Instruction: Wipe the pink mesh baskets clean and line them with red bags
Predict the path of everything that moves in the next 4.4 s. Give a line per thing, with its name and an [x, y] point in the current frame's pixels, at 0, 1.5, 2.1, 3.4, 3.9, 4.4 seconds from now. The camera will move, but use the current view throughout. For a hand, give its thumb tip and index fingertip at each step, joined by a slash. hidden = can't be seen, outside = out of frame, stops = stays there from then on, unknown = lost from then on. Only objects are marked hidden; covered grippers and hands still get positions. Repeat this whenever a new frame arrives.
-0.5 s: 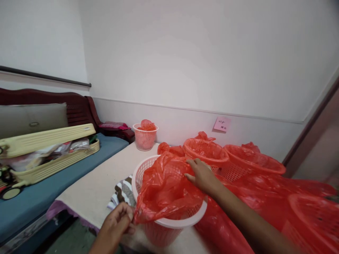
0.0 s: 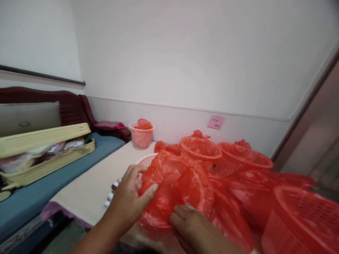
pale pink mesh basket: [172, 198] [166, 206] [156, 215] [155, 212] [158, 211] [162, 208]
red plastic bag: [175, 188] [170, 204] [166, 211] [164, 207] [165, 205] [168, 203]
left hand: [151, 183]/[147, 172] [160, 161]/[159, 170] [168, 165]/[169, 169] [158, 147]/[155, 151] [154, 156]/[153, 160] [138, 154]/[136, 162]

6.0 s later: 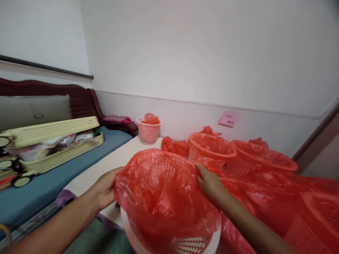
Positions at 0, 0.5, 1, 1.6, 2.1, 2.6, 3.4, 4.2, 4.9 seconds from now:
pale pink mesh basket: [169, 206] [171, 205] [170, 193] stops
red plastic bag: [167, 196] [168, 191] [170, 176] [170, 179] [170, 180] [170, 184] [170, 186] [170, 189] [170, 185]
right hand: [199, 175]/[193, 167] [198, 173]/[192, 166] [199, 170]/[196, 169] [209, 176]/[204, 176] [210, 188]/[209, 184] [208, 199]/[207, 191] [203, 202]/[202, 194] [207, 200]/[207, 198] [183, 223]/[182, 220]

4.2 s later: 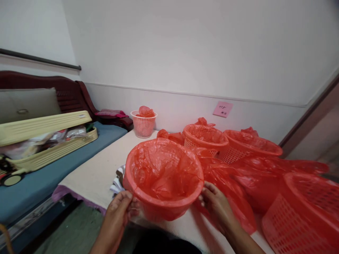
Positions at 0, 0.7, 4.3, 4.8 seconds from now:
pale pink mesh basket: [164, 180] [163, 181] hidden [191, 227]
red plastic bag: [164, 178] [164, 173] hidden [194, 224]
left hand: [132, 191]/[132, 194] [138, 181]/[135, 190] unknown
right hand: [200, 186]/[200, 184] [176, 207]/[175, 205] unknown

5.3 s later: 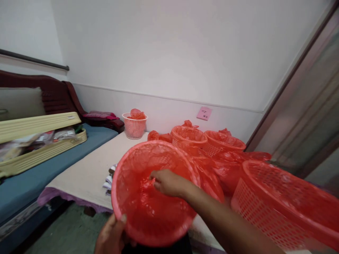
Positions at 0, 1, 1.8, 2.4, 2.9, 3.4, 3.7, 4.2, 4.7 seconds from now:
pale pink mesh basket: [155, 193] [140, 176] [133, 178] [130, 179] [147, 178] [155, 178] [154, 179] [153, 178] [157, 180]
red plastic bag: [155, 193] [139, 171] [129, 176] [127, 178] [146, 172] [156, 172] [155, 172] [154, 174] [159, 178]
left hand: [129, 214]/[129, 224] [109, 174]/[111, 173] [101, 181]/[103, 179] [101, 183]/[104, 180] [116, 171]/[112, 180] [120, 156]/[119, 167] [114, 169]/[112, 175] [127, 195]/[133, 198] [125, 189]/[131, 187]
right hand: [155, 185]/[152, 182] [178, 158]/[176, 157] [173, 163]/[172, 167] [176, 166]/[174, 163] [182, 174]/[173, 174] [186, 180]/[179, 177] [195, 178]/[181, 172] [157, 186]/[153, 190] [153, 198]/[153, 204]

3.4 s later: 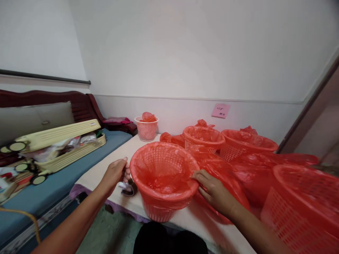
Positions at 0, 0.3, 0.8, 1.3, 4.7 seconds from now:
red plastic bag: [164, 174] [164, 175] [163, 176] [167, 180] [163, 183]
left hand: [129, 158]/[129, 168] [123, 170]/[122, 175] [137, 196]/[143, 199] [134, 190]/[140, 188] [139, 194]/[147, 188]
right hand: [198, 184]/[190, 180] [208, 182]/[192, 176] [165, 189]/[162, 193] [161, 201]/[161, 207] [159, 219]/[157, 217]

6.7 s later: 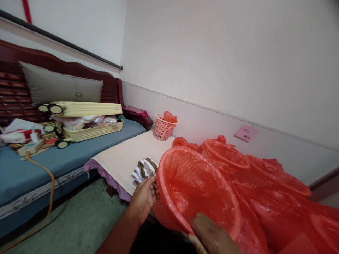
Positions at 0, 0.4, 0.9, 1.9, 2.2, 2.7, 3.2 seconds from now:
pale pink mesh basket: [196, 195] [196, 195] [196, 195] [197, 194] [196, 194] [192, 189] [191, 187]
red plastic bag: [199, 193] [199, 194] [198, 193] [198, 192] [197, 192] [193, 186] [192, 182]
left hand: [157, 176]/[158, 180] [160, 178]/[158, 182] [159, 179]/[156, 185] [164, 173]/[157, 184] [164, 174]/[161, 186] [163, 173]/[161, 182] [166, 170]/[162, 178]

